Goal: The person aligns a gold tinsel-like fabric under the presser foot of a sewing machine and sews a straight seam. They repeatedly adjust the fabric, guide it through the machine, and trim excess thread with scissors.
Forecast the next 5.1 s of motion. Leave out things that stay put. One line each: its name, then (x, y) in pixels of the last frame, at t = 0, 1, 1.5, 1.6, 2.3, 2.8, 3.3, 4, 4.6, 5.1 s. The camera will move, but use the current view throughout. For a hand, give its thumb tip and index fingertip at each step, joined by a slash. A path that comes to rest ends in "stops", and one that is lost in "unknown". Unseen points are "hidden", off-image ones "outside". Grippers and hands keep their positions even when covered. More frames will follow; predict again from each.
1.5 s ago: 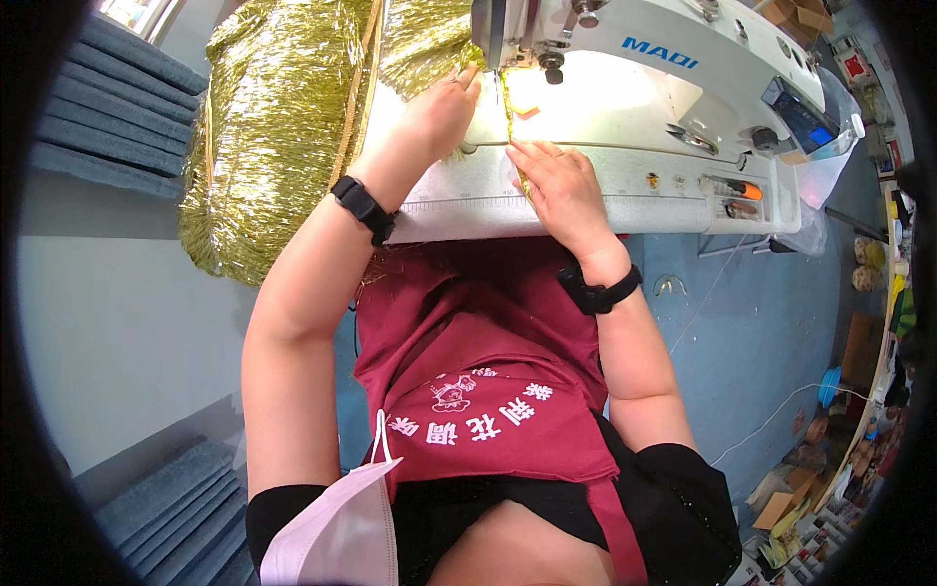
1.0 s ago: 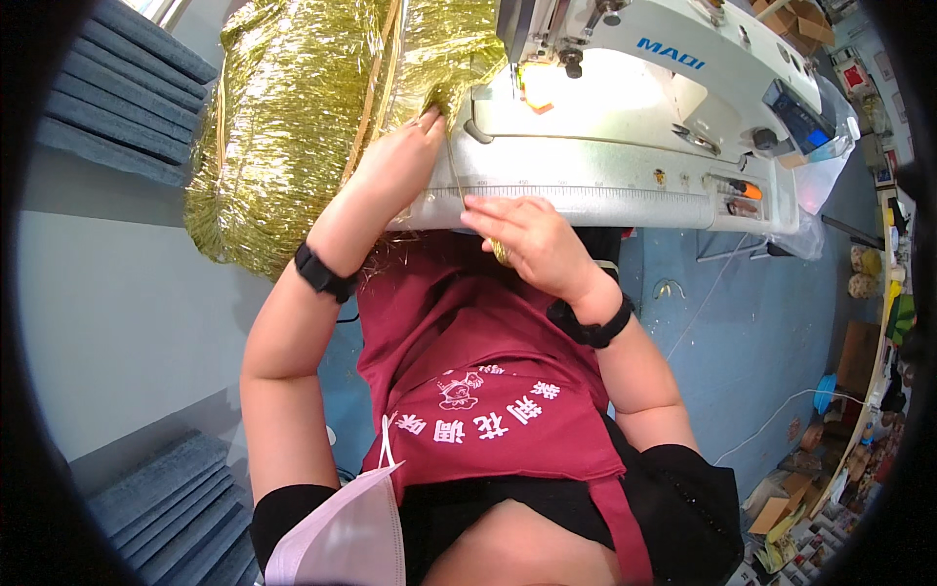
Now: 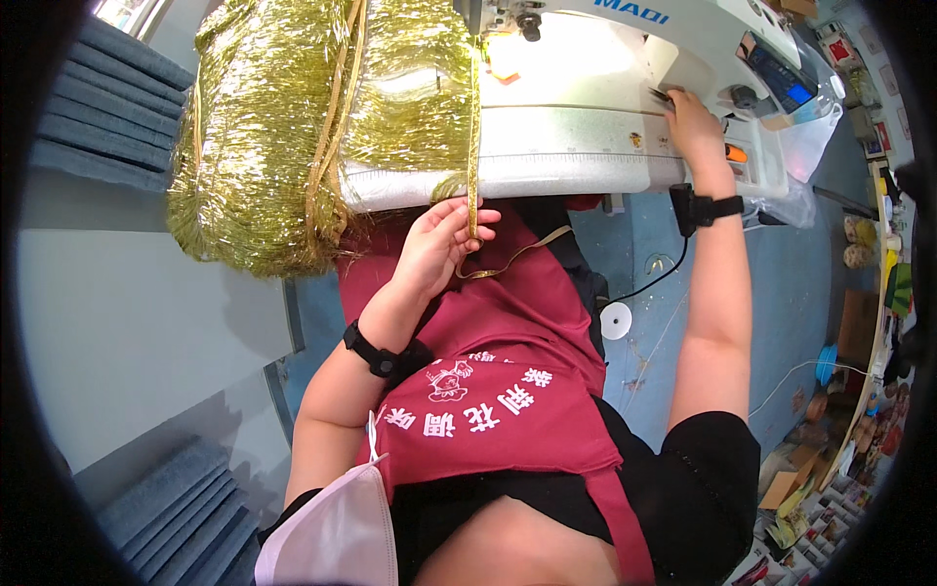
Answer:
gold tinsel fringe piece: (414, 103) (415, 112) (416, 117) (416, 116) (427, 46) outside outside hidden hidden hidden
gold ribbon strip: (474, 161) (478, 149) (481, 155) (481, 155) (442, 164) (501, 131) (504, 143) (459, 84) (447, 73) (457, 92)
black thread snips: (663, 98) (499, 194) (515, 203) (521, 204) (641, 110) (646, 119) (644, 117) (638, 113) (646, 96) (528, 153)
left hand: (463, 205)/(477, 202) (465, 192)/(459, 210) (470, 194)/(456, 223) (469, 191)/(467, 211) (423, 47)/(433, 58) outside outside (456, 125)/(478, 125) (465, 154)/(485, 167) (476, 188)/(496, 198)
right hand: (671, 106)/(672, 95) (485, 199)/(503, 190) (493, 198)/(504, 200) (496, 195)/(507, 198) (643, 122)/(658, 99) (650, 144)/(664, 126) (650, 142)/(656, 132) (638, 123)/(642, 109) (654, 103)/(659, 105) (539, 144)/(544, 162)

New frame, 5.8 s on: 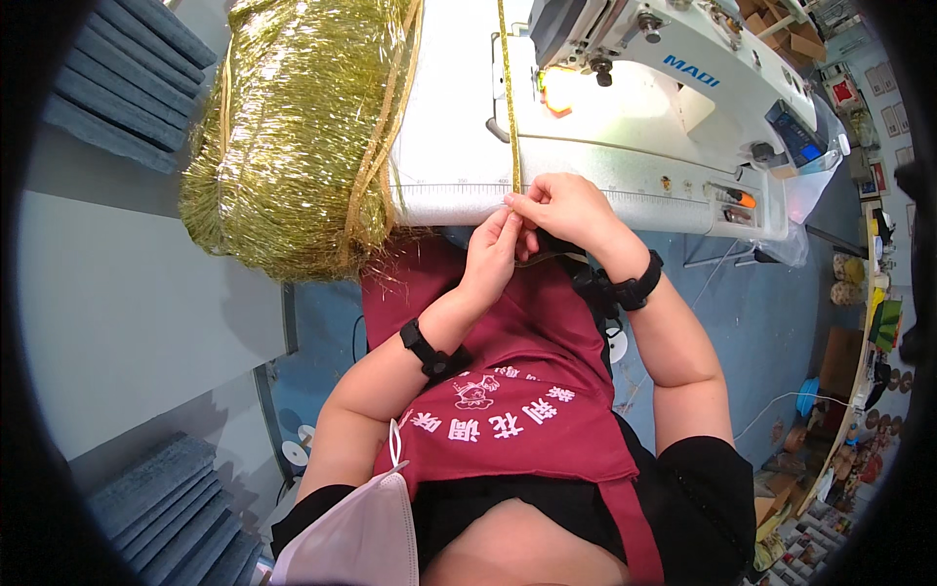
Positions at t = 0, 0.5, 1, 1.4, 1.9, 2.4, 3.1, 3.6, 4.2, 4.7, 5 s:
gold ribbon strip: (512, 125) (502, 124) (503, 116) (498, 84) hidden hidden hidden hidden hidden hidden hidden
long gold ribbon: hidden (536, 259) (560, 254) (516, 232) (439, 182) (407, 198) (450, 200) (500, 208) (539, 196) (539, 199) (700, 244)
black thread snips: (527, 196) (616, 159) (682, 134) stops
left hand: (513, 210)/(533, 226) (518, 215)/(534, 228) (539, 227)/(557, 223) (457, 205)/(465, 202) (434, 188)/(434, 177) (365, 187)/(361, 183) (363, 192)/(322, 166) (352, 190)/(320, 162) (348, 190)/(322, 162) (362, 187)/(342, 160) (439, 216)/(436, 193)
right hand: (509, 199)/(531, 215) (592, 138)/(606, 146) (557, 189)/(541, 198) (481, 149)/(482, 169) (451, 179)/(445, 171) (452, 205)/(455, 201) (546, 207)/(551, 209) (632, 227)/(634, 228) (686, 209)/(687, 206) (697, 215)/(698, 211) (798, 254)/(803, 243)

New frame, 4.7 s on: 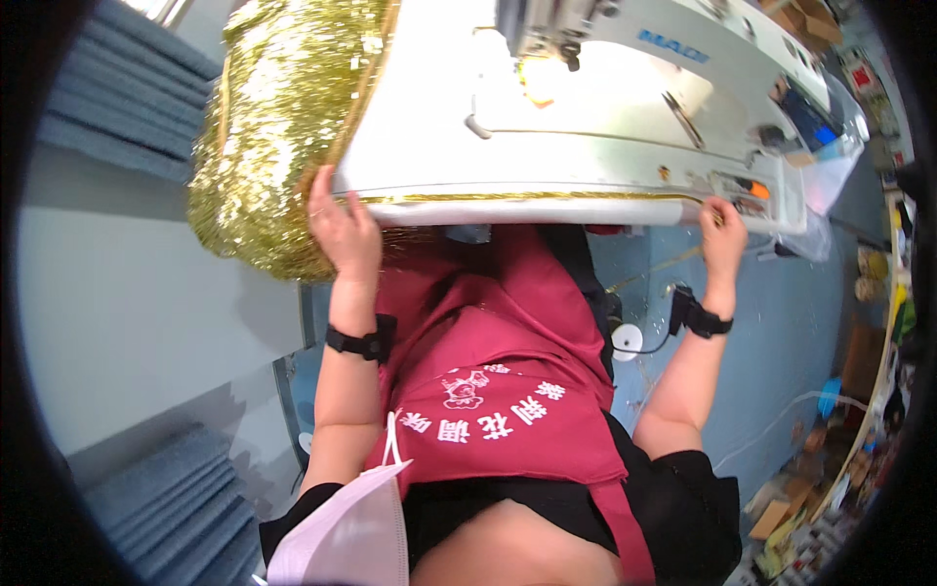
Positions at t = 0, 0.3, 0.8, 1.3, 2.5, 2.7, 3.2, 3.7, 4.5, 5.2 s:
long gold ribbon: (527, 195) (710, 239) (733, 294) (730, 248) (708, 230) (710, 229) (710, 227) (659, 215) (544, 239) (554, 244)
gold tinsel fringe piece: hidden hidden (309, 141) (310, 135) (291, 148) (291, 146) (284, 148) (237, 181) (334, 328) (375, 211)
left hand: (352, 191)/(329, 166) (422, 216)/(415, 195) (338, 192)/(330, 180) (311, 203)/(309, 187) (318, 223)/(301, 226) (319, 222)/(301, 224) (309, 231)/(303, 224) (180, 277)/(182, 276) (91, 442)/(108, 435) (372, 149)/(375, 157)
right hand: (705, 207)/(707, 202) (815, 250)/(821, 238) (846, 290)/(848, 280) (802, 246)/(806, 236) (772, 225)/(773, 211) (772, 225)/(773, 212) (769, 223)/(769, 208) (691, 194)/(689, 183) (412, 257)/(400, 245) (480, 298)/(480, 294)

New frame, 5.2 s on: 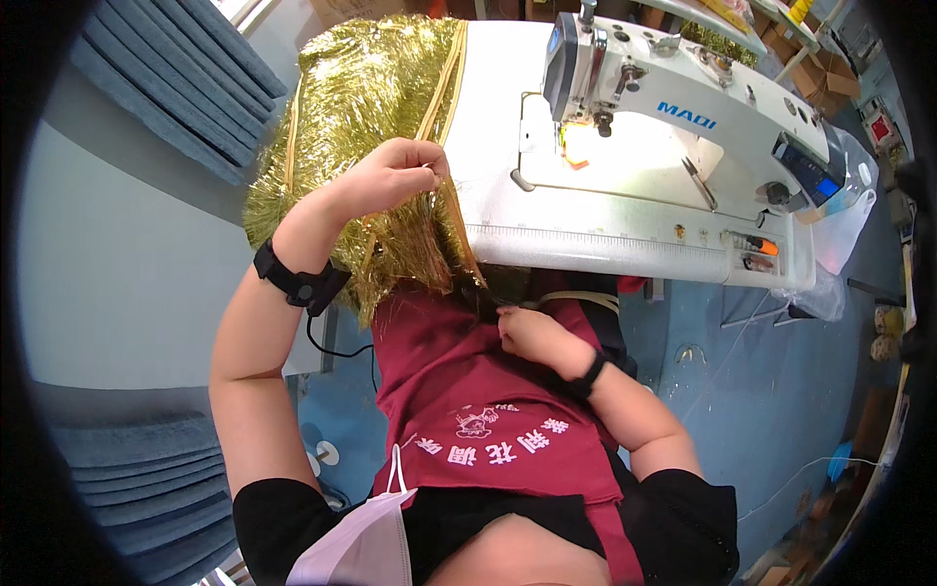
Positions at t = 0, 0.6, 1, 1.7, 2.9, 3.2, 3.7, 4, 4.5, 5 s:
long gold ribbon: (578, 296) (538, 283) (572, 275) (528, 277) (536, 288) (494, 287) (423, 259) (426, 218) (547, 225) (551, 208)
gold tinsel fringe piece: (425, 242) (482, 293) (510, 285) (463, 279) (520, 302) (490, 301) (437, 284) (404, 238) (500, 245) (501, 226)
left hand: (435, 184)/(436, 191) (477, 238)/(476, 240) (453, 245)/(464, 242) (405, 226)/(398, 222) (518, 287)/(528, 284) (468, 278)/(473, 277) (355, 250)/(357, 246) (309, 107)/(307, 100) (546, 150)/(541, 144) (544, 151)/(542, 144)
right hand: (505, 339)/(505, 335) (536, 291)/(531, 288) (572, 282)/(568, 279) (527, 275)/(528, 266) (524, 288)/(540, 288) (512, 289)/(513, 296) (482, 270)/(489, 285) (507, 304)/(512, 306) (538, 331)/(540, 329) (558, 205)/(561, 186)

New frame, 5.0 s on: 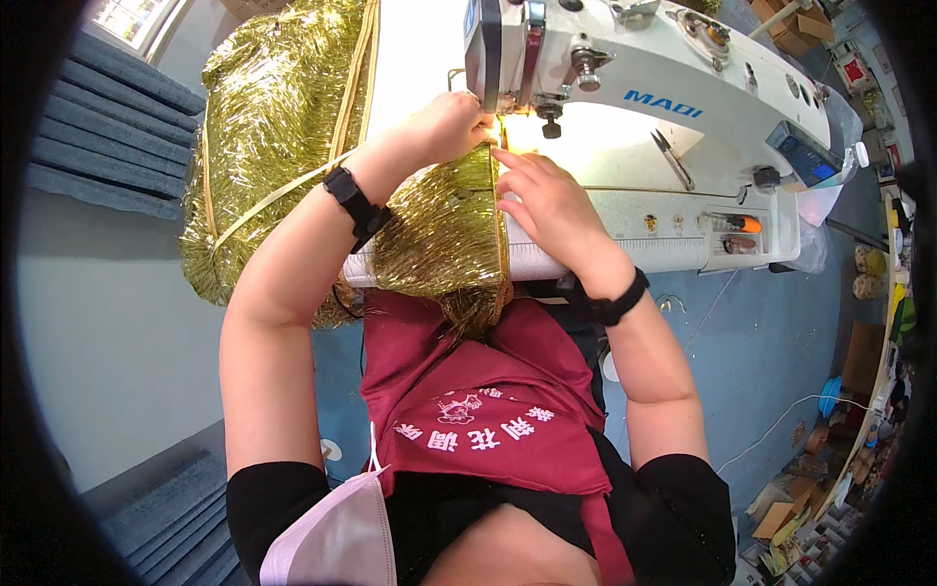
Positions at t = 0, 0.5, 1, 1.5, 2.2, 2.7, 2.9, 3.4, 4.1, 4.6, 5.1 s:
long gold ribbon: (498, 205) (475, 114) (499, 162) (502, 168) (503, 167) (507, 168) stops
left hand: (484, 133)/(482, 124) outside (477, 195)/(492, 156) (506, 209)/(492, 161) (508, 211)/(493, 166) (509, 215)/(492, 171) (511, 210)/(494, 166) (513, 210)/(498, 165) (518, 199)/(506, 150) stops
right hand: (504, 207)/(505, 185) (499, 213)/(501, 178) (502, 210)/(506, 183) (558, 136)/(562, 134) (551, 125)/(563, 129) (552, 130)/(566, 129) (551, 130)/(566, 129) (554, 126)/(569, 123) (555, 121)/(568, 119) stops

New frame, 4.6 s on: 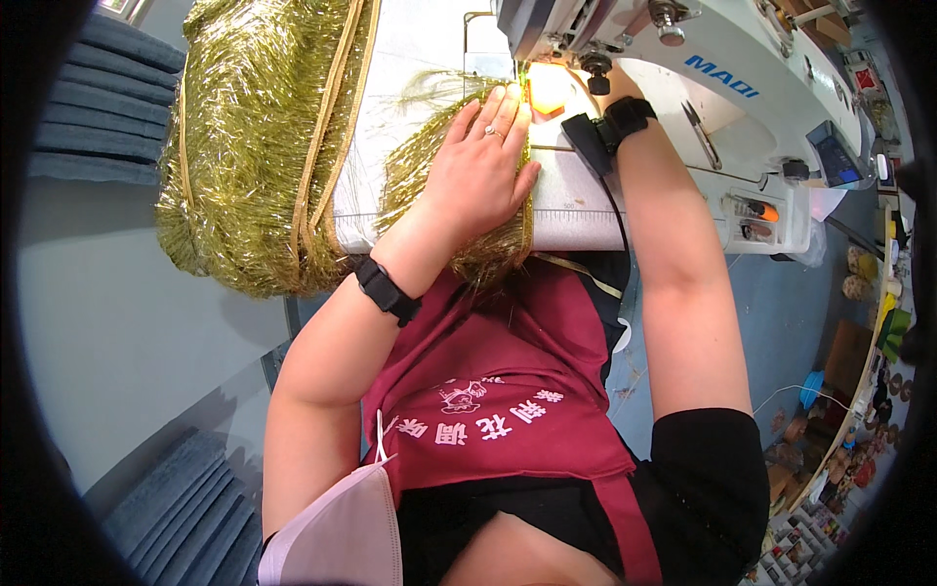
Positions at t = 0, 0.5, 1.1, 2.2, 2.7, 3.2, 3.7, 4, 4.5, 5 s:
right hand: (573, 77)/(584, 76) (574, 76)/(584, 75) (914, 207)/(904, 187) (860, 119)/(854, 132) (851, 172)/(848, 164) (844, 167)/(840, 157) (668, 163)/(660, 158) (571, 87)/(579, 72) (562, 85)/(576, 78) (565, 78)/(570, 77)

